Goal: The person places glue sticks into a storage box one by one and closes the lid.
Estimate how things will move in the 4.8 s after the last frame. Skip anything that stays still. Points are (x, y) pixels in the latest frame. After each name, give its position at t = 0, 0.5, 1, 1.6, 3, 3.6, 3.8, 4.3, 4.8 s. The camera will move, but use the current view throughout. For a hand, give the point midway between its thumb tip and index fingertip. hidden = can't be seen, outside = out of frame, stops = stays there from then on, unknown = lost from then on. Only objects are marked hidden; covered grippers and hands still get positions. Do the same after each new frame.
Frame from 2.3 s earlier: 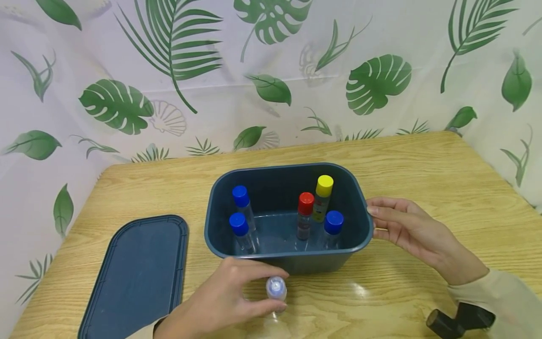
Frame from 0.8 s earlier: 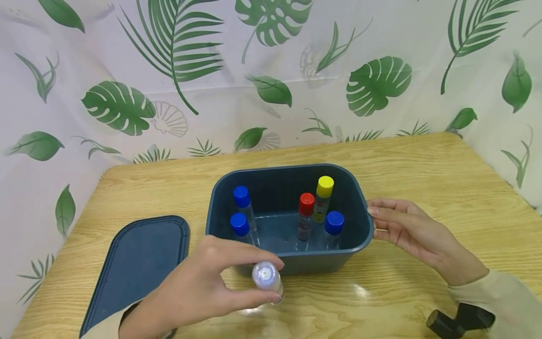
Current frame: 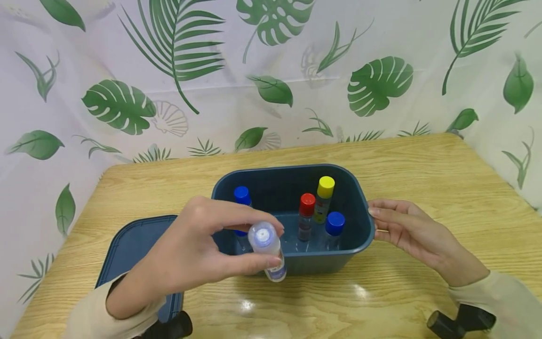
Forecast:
clear glue stick with translucent cap: (269, 252) (270, 234) (268, 211) (272, 211) (275, 224) (271, 224) stops
left hand: (286, 244) (287, 223) (282, 199) (286, 202) (290, 213) (287, 212) (287, 211) (287, 209) (286, 202)

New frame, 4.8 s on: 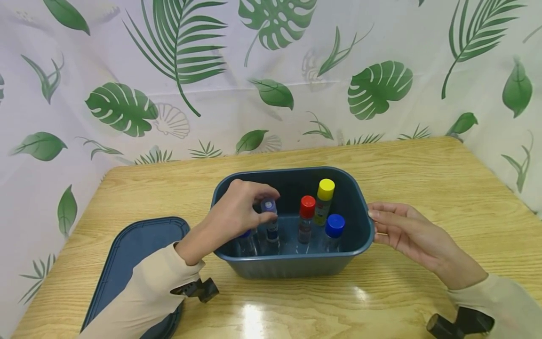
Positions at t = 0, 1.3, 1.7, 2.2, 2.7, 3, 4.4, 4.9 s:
left hand: (287, 204) (208, 192) (171, 217) (136, 250) (123, 268) (124, 271) unknown

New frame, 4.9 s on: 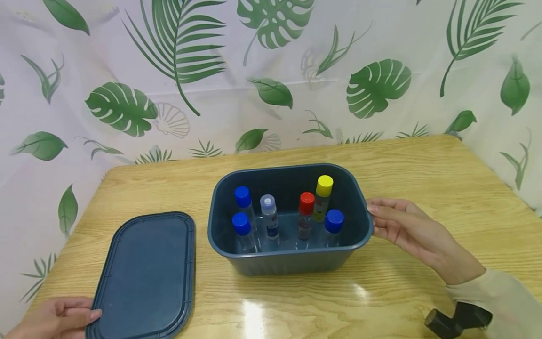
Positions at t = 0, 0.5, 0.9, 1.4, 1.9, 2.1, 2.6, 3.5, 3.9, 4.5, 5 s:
blue plastic box lid: (146, 273) (141, 261) (137, 251) (132, 224) (137, 192) (145, 181) (170, 168) (247, 165) (259, 178) (260, 188) (265, 181)
right hand: (368, 207) (368, 207) (368, 207) (369, 207) (371, 206) (374, 206) (378, 202) (370, 182) (355, 177) (343, 178) (353, 180)

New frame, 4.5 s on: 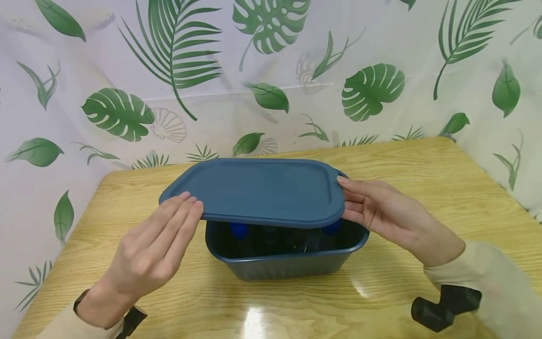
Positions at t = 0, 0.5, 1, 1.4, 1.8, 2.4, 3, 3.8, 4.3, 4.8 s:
blue plastic box lid: (257, 191) (262, 185) (272, 191) (282, 199) (289, 202) (287, 206) (287, 208) (287, 211) stops
left hand: (209, 204) (206, 197) (188, 185) (209, 202) (218, 210) (220, 210) (221, 213) (221, 207) (243, 185) unknown
right hand: (339, 181) (349, 183) (361, 184) (361, 184) (363, 187) (356, 184) (354, 184) (355, 182) (333, 175) (328, 180)

